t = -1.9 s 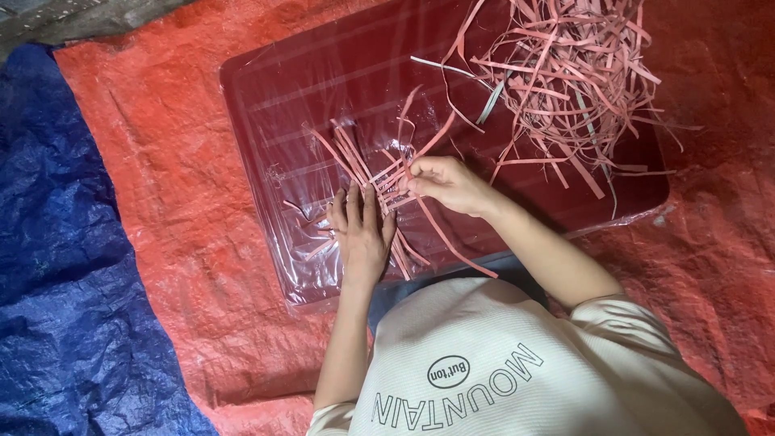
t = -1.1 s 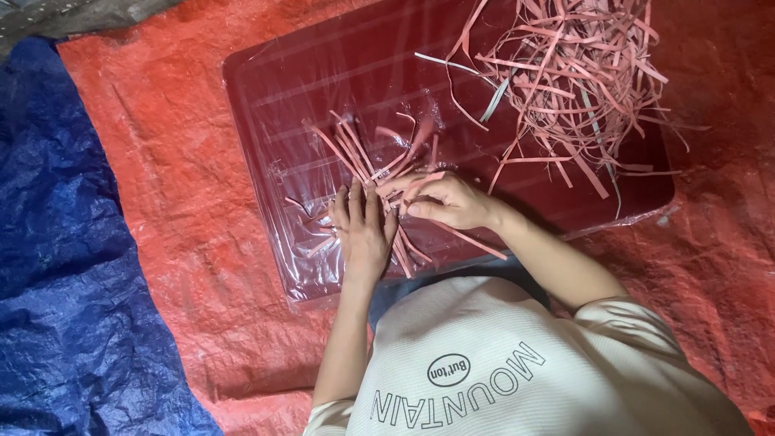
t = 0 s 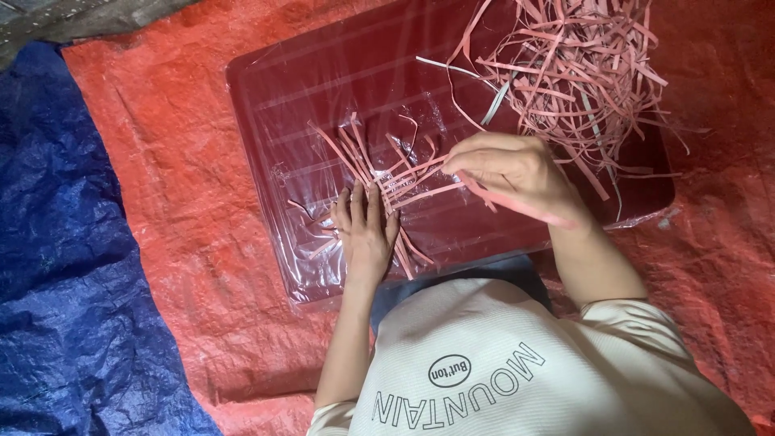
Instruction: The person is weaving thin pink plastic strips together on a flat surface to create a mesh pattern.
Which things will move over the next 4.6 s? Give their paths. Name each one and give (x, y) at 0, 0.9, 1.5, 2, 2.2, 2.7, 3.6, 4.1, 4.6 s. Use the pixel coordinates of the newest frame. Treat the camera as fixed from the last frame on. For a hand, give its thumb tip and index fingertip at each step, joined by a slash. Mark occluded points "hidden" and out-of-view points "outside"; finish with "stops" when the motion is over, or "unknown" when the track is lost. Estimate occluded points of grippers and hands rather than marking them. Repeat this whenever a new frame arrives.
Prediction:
right hand: (456, 172)/(443, 178) (413, 160)/(409, 164) (405, 174)/(401, 175) (416, 182)/(416, 188) (415, 180)/(412, 184) (399, 183)/(395, 175) (389, 185)/(376, 158) (407, 182)/(376, 156) (399, 143)/(388, 121)

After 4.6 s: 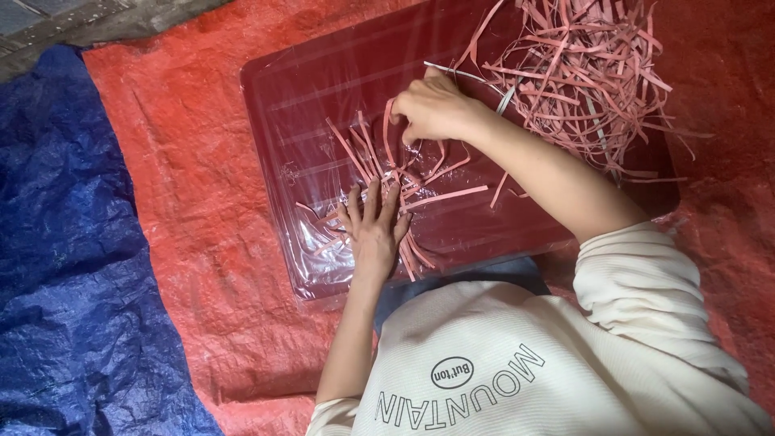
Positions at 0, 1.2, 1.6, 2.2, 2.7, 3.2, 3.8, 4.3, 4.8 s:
left hand: (409, 212)/(394, 183) (410, 213)/(387, 187) (412, 213)/(386, 186) (410, 212)/(386, 186) (409, 212)/(385, 186) (391, 226)/(374, 193) (390, 220)/(378, 197) (383, 223)/(370, 199) (378, 216)/(372, 201)
right hand: (405, 143)/(395, 122) (392, 148)/(395, 157) (389, 159)/(385, 163) (389, 160)/(377, 161) (406, 202)/(401, 194) (412, 208)/(406, 189) (400, 213)/(394, 197) (401, 214)/(395, 196) (399, 210)/(402, 199)

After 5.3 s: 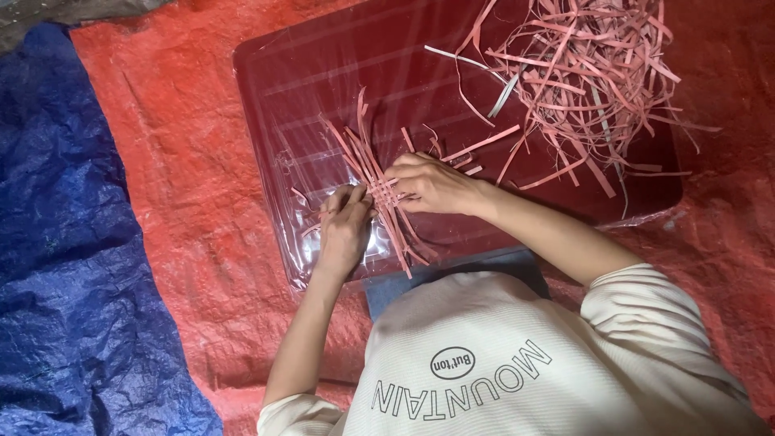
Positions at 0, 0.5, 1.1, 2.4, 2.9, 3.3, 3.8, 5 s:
left hand: (376, 206)/(373, 197) (375, 205)/(373, 196) (377, 208)/(375, 193) (375, 208)/(376, 190) (384, 211)/(375, 195) (405, 217)/(382, 197) stops
right hand: (399, 202)/(399, 194) (393, 205)/(392, 195) (395, 206)/(391, 190) (398, 207)/(384, 180) (396, 198)/(379, 175) (388, 173)/(371, 164) (380, 161)/(376, 156) (379, 167)/(373, 166)

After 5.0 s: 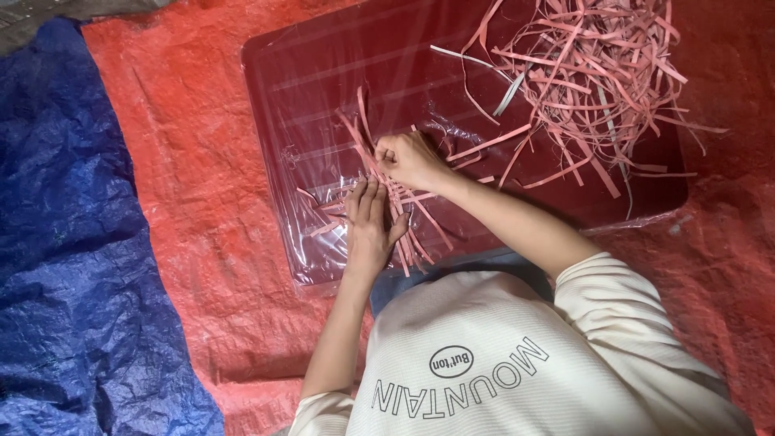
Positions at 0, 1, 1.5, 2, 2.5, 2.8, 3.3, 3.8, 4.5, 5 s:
left hand: (409, 214)/(385, 189) (407, 212)/(385, 187) (388, 211)/(381, 188) (387, 211)/(381, 193) (389, 207)/(380, 189) (387, 209)/(379, 190) (383, 213)/(380, 199) stops
right hand: (383, 163)/(377, 163) (407, 203)/(402, 186) (403, 202)/(399, 186) (405, 199)/(403, 191) (405, 196)/(405, 192) stops

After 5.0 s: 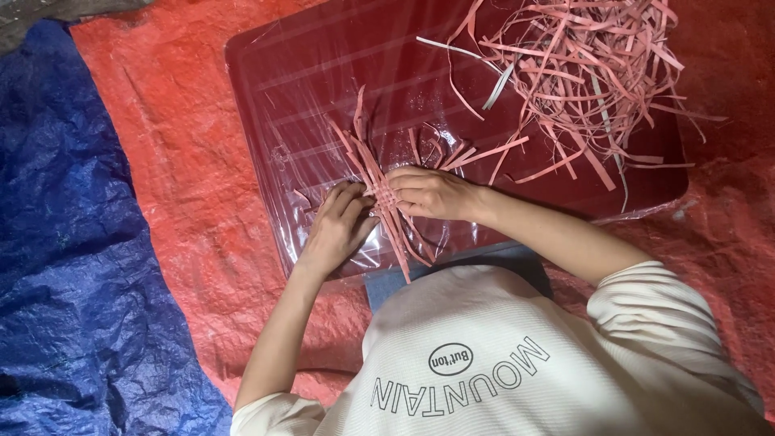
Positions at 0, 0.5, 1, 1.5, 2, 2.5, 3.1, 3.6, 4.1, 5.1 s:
right hand: (394, 202)/(397, 199) (394, 205)/(397, 200) (395, 206)/(398, 202) (401, 205)/(397, 199) (402, 210)/(397, 201) (402, 222)/(387, 219) (404, 224)/(395, 221) (413, 222)/(392, 218) (405, 215)/(404, 204) (402, 213)/(395, 212)

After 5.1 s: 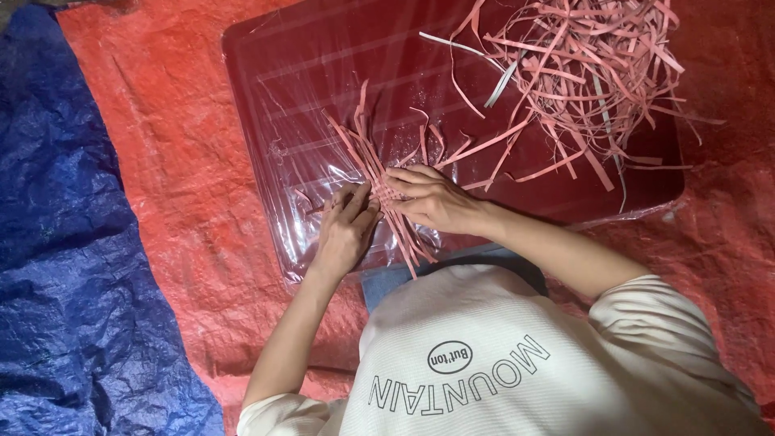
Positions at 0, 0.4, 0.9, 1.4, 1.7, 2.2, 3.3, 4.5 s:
left hand: (381, 212)/(381, 204) (382, 212)/(381, 204) (382, 212)/(382, 205) (385, 212)/(381, 205) (386, 212)/(382, 206) (386, 215)/(375, 189) (386, 215)/(372, 184) (382, 221)/(368, 203)
right hand: (402, 210)/(395, 209) (407, 201)/(401, 192) (399, 206)/(398, 193) (396, 209)/(399, 194) (398, 208)/(402, 195) (398, 210)/(395, 192) stops

